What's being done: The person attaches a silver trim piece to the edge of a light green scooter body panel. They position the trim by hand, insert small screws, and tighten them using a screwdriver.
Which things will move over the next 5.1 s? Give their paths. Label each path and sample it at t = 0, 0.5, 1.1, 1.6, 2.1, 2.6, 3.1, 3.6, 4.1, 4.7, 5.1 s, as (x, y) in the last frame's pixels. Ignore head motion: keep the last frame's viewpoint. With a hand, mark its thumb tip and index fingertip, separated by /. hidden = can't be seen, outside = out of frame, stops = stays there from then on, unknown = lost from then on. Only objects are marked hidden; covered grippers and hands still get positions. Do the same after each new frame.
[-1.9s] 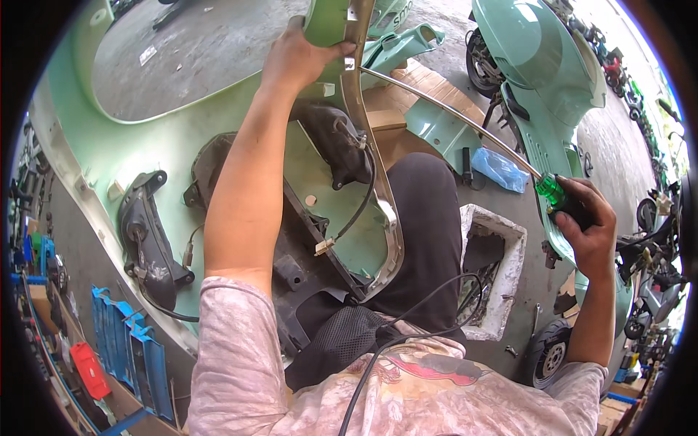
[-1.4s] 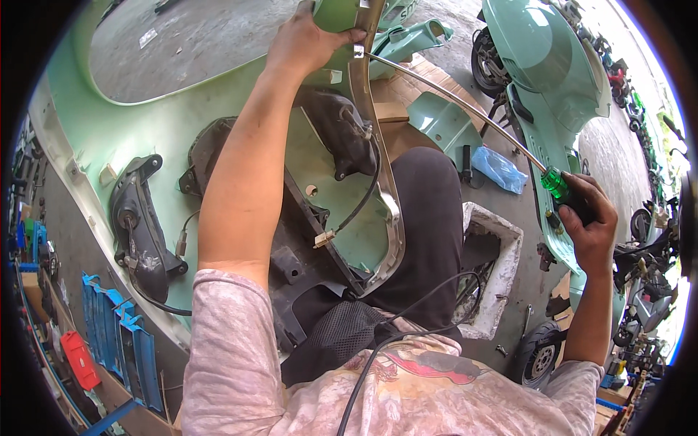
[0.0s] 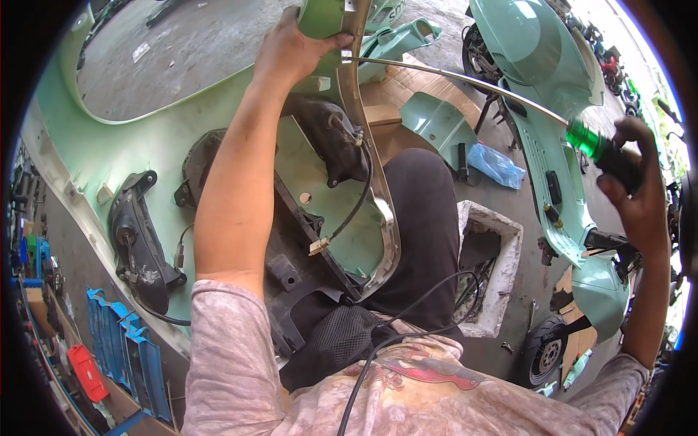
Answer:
light green scooter body panel with silver trim: (171, 147) (171, 143) (174, 144) (175, 145) (174, 145) (174, 141) (177, 139) (181, 139) (168, 126) (204, 109) (213, 100)
long screwdriver with green and black handle: (574, 131) (573, 136) (556, 150) (559, 153) (550, 161) (558, 160) (558, 161) (570, 175) (569, 191) (473, 291) (466, 289)
left hand: (351, 39)/(308, 12) (352, 38)/(312, 16) (350, 40)/(306, 16) (347, 41)/(305, 10) (349, 45)/(311, 7) (352, 42)/(311, 15) (357, 43)/(321, 21) (350, 43)/(310, 18) (338, 41)/(305, 19) (296, 18)/(275, 14) (291, 18)/(272, 15)
right hand: (611, 156)/(612, 118) (588, 183)/(602, 133) (586, 179)/(584, 143) (587, 160)/(573, 166) (575, 165)/(566, 166) (575, 174)/(573, 160) (576, 169)/(566, 158) (562, 187)/(558, 150) (560, 191)/(558, 162) (449, 295)/(455, 293) (457, 292)/(461, 293)

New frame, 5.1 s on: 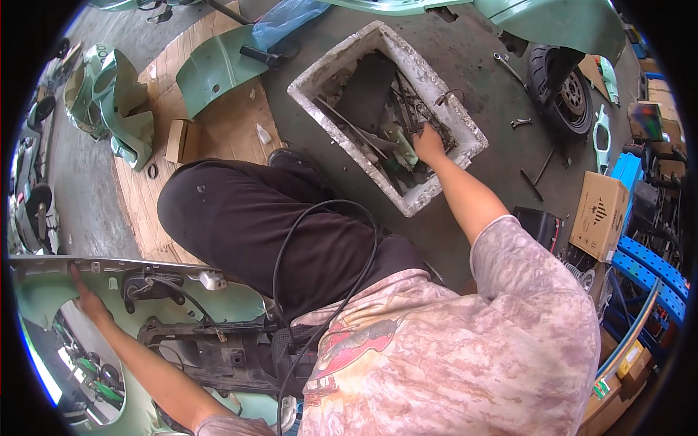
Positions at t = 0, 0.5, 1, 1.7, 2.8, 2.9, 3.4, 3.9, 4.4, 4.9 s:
light green scooter body panel with silver trim: (129, 325) (129, 326) (126, 325) (127, 323) (128, 319) (141, 342) (141, 379) (133, 390) (131, 415) (110, 427)
left hand: (75, 267)/(75, 265) (74, 267)/(73, 265) (73, 266)/(73, 265) (72, 266)/(74, 264) (74, 258)/(77, 256) (84, 284)/(79, 270) (71, 259)/(63, 259) (56, 267)/(50, 268) (53, 298)/(41, 283) unknown
right hand: (413, 134)/(418, 129) (427, 138)/(429, 135) (434, 126)/(437, 127) (437, 146)/(437, 139) (440, 158)/(440, 155) (433, 156)/(434, 151) (422, 129)/(427, 124) (161, 108)/(163, 95) unknown

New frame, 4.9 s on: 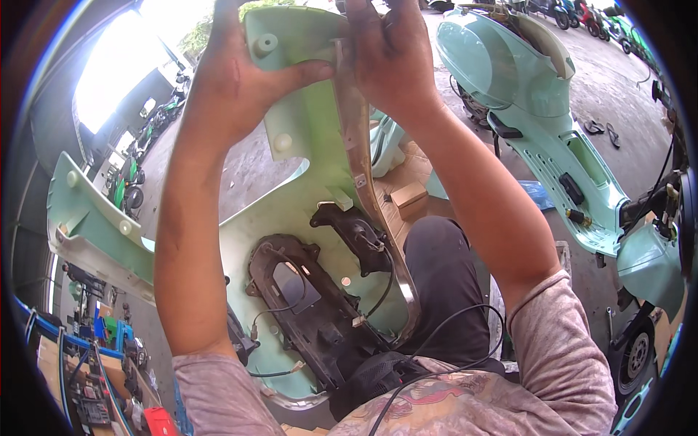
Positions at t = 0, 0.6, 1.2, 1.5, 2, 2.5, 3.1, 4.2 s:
small screw: hidden (349, 48) (357, 50) (356, 47) (357, 51) (370, 48) stops
left hand: (341, 59)/(274, 3) (355, 64)/(319, 31) (344, 63)/(312, 24) (351, 59)/(316, 19) (359, 57)/(314, 15) (356, 57)/(319, 17) (365, 54)/(316, 12) (376, 50)/(323, 7)
right hand: (356, 1)/(355, 2) (361, 51)/(357, 43) (365, 54)/(361, 44) (365, 50)/(364, 41) (364, 54)/(362, 40) (373, 51)/(371, 41) (389, 54)/(384, 37) (386, 54)/(383, 38)

